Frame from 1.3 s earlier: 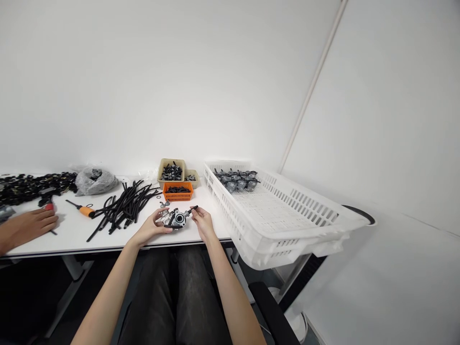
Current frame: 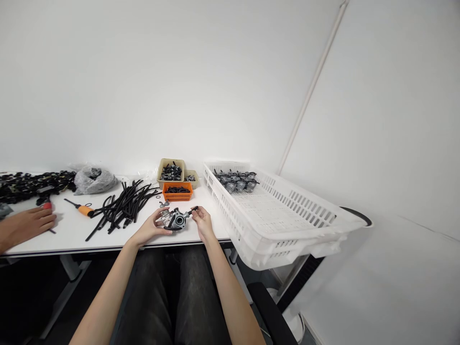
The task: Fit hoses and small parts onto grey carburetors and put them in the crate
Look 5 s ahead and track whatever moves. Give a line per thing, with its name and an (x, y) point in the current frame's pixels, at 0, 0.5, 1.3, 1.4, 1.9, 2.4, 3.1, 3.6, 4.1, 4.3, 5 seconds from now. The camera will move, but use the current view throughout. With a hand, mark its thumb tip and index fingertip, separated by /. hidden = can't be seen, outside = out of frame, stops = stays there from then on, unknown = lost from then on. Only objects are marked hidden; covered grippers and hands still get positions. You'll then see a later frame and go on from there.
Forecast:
grey carburetor with black hose: (177, 220) (177, 219) (176, 220) (176, 220) (176, 218) (177, 217) (167, 208) (150, 206) (162, 206) (165, 210) (175, 219)
left hand: (171, 231)/(170, 208) (170, 231)/(169, 208) (171, 232)/(170, 208) (171, 232)/(170, 208) (171, 227)/(169, 207) (171, 224)/(169, 209) (161, 210)/(160, 207) (147, 203)/(149, 204) (167, 216)/(154, 206) (170, 220)/(157, 208) (175, 233)/(168, 211)
right hand: (191, 211)/(192, 209) (191, 211)/(191, 208) (189, 213)/(191, 206) (189, 213)/(192, 206) (189, 212)/(190, 206) (189, 212)/(191, 206) (185, 213)/(185, 206) (187, 211)/(185, 207) (186, 212)/(184, 207) (183, 214)/(182, 206) (190, 208)/(190, 207)

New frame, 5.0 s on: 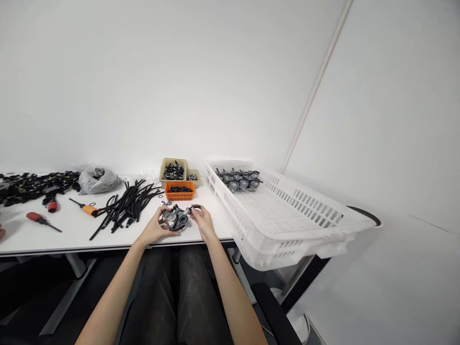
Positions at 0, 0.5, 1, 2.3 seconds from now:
left hand: (177, 232)/(171, 211) (178, 232)/(173, 210) (179, 231)/(173, 207) (179, 227)/(169, 200)
right hand: (192, 208)/(192, 206) (193, 208)/(193, 208) (191, 210)/(192, 207) (185, 213)/(197, 196)

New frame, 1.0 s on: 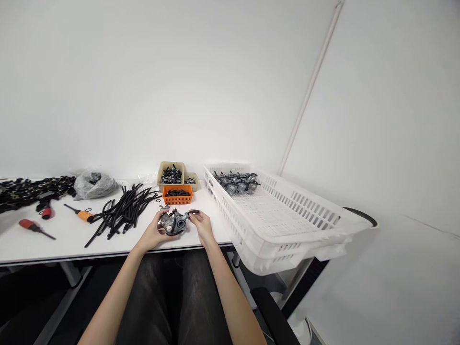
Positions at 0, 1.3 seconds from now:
right hand: (189, 214)/(189, 211) (182, 218)/(195, 199)

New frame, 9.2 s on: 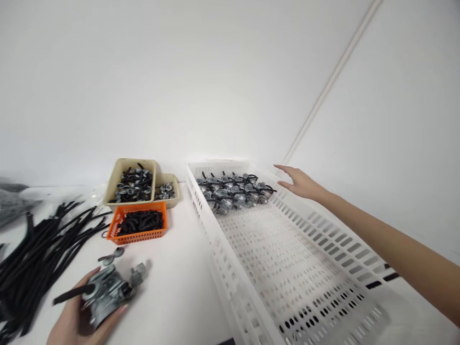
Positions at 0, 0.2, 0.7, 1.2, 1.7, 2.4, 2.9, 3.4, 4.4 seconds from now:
grey carburetor: hidden (111, 287) (94, 316) (75, 285) (107, 251) (93, 275) (90, 270) (94, 274) (106, 276)
short black rubber hose: hidden (81, 284) (103, 286) (131, 289) (149, 249) (139, 259) (135, 255) (130, 250) (138, 252)

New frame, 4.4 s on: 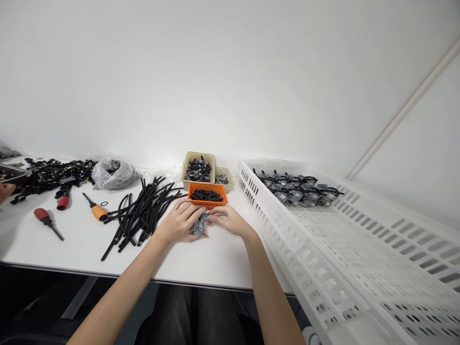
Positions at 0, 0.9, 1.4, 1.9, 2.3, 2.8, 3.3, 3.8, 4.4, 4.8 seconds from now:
left hand: (205, 233)/(208, 210) (206, 233)/(207, 209) (204, 231)/(205, 208) (203, 230)/(204, 208) (203, 231)/(203, 209) (203, 231)/(204, 209) (204, 231)/(202, 207) (204, 233)/(202, 209) (201, 228)/(195, 204) (199, 227)/(195, 203)
right hand: (207, 218)/(205, 216) (207, 224)/(208, 216) (206, 220)/(206, 216) (205, 221)/(206, 213) (206, 221)/(207, 215) (206, 219)/(205, 214) (207, 220)/(210, 216) (205, 218)/(204, 216) (209, 216)/(212, 211) (215, 212)/(213, 210)

